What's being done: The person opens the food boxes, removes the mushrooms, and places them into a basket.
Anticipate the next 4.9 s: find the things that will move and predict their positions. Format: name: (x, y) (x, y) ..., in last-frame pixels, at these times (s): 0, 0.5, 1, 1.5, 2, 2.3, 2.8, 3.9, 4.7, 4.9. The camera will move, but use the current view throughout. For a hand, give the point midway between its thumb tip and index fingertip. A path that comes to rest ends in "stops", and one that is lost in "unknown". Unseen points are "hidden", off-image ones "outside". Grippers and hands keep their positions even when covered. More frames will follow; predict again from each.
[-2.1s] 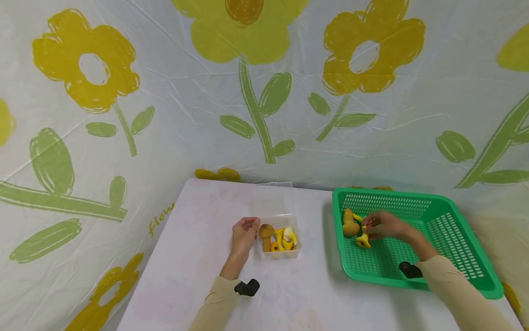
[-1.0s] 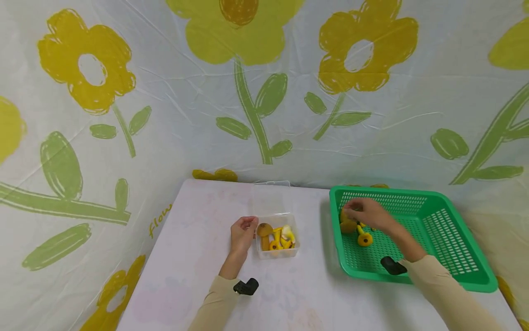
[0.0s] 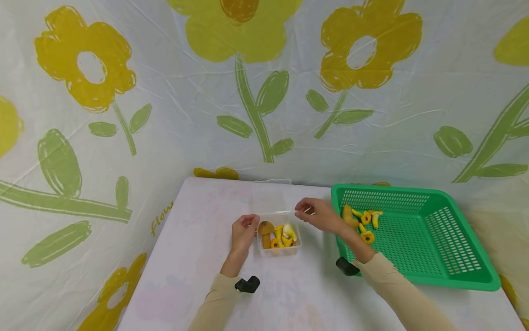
large brown mushroom: (266, 233) (266, 233) (265, 235) (268, 234) (270, 230) (274, 226) (290, 220) (351, 206) (353, 238) (353, 241)
right hand: (305, 213) (284, 224) (276, 228) (278, 231) (279, 228) (285, 224) (304, 216) (367, 202) (363, 229) (361, 232)

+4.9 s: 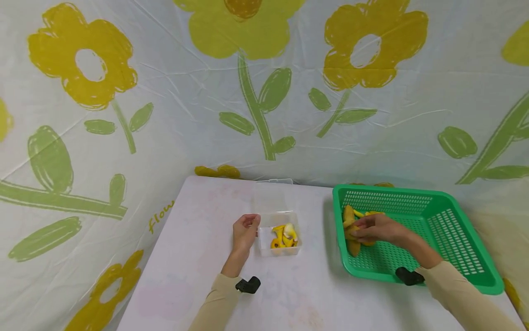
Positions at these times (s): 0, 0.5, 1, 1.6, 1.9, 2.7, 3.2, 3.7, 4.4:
yellow mushroom with brown center: (277, 242) (277, 242) (277, 242) (277, 242) (277, 242) (276, 242) (274, 240) (285, 227) (320, 213)
right hand: (362, 232) (361, 223) (352, 211) (324, 211) (309, 215) (283, 241) (284, 238) (295, 223) (331, 211)

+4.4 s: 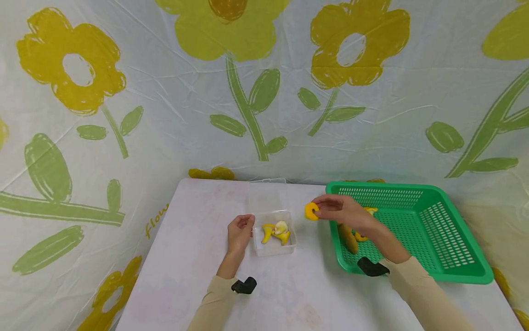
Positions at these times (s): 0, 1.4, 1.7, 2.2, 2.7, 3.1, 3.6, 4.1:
yellow mushroom with brown center: (312, 211) (366, 213) (366, 218) (367, 225) stops
right hand: (324, 209) (380, 213) (378, 216) (373, 208) (355, 201) (339, 201) (313, 205) (291, 219)

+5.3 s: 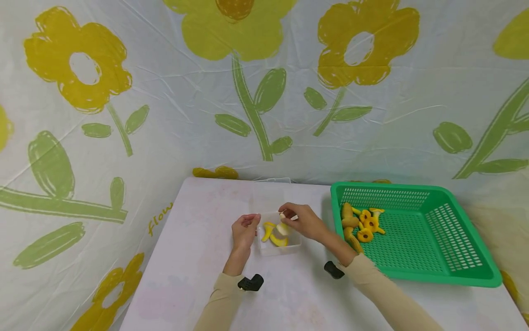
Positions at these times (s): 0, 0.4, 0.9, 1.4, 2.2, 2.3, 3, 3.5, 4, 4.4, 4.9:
yellow mushroom with pale underside: (283, 226) (293, 220) (316, 212) (341, 214) (365, 235) (366, 238) (366, 245) stops
right hand: (289, 218) (304, 210) (329, 204) (356, 205) (374, 225) (374, 229) (375, 236) (363, 221) (345, 214) (327, 210) (301, 218)

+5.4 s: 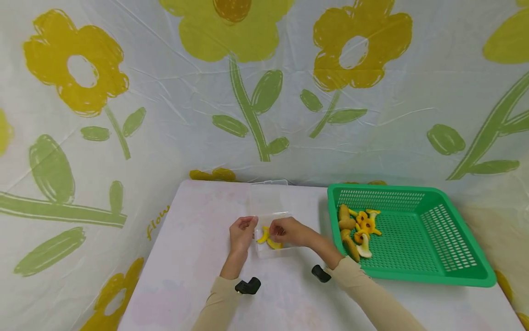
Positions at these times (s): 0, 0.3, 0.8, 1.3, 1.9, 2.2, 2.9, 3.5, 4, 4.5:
curved yellow mushroom: (274, 245) (271, 243) (269, 236) (281, 233) (304, 223) (320, 218) (357, 214) (377, 213) (383, 215) (383, 220)
right hand: (281, 237) (280, 243) (280, 238) (287, 227) (312, 215) (328, 212) (367, 207) (387, 207) (391, 210) (394, 211)

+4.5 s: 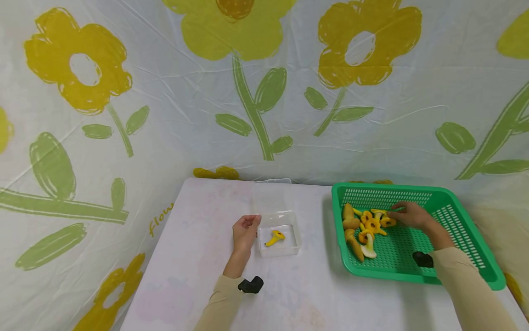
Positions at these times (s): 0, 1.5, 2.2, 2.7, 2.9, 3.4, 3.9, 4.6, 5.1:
slender yellow mushroom: (275, 238) (275, 238) (275, 238) (275, 238) (275, 238) (275, 238) (272, 242) (280, 232) (295, 226)
right hand: (399, 211) (364, 203) (320, 209) (291, 218) (283, 224) (275, 236) (280, 244) (284, 230) (298, 220)

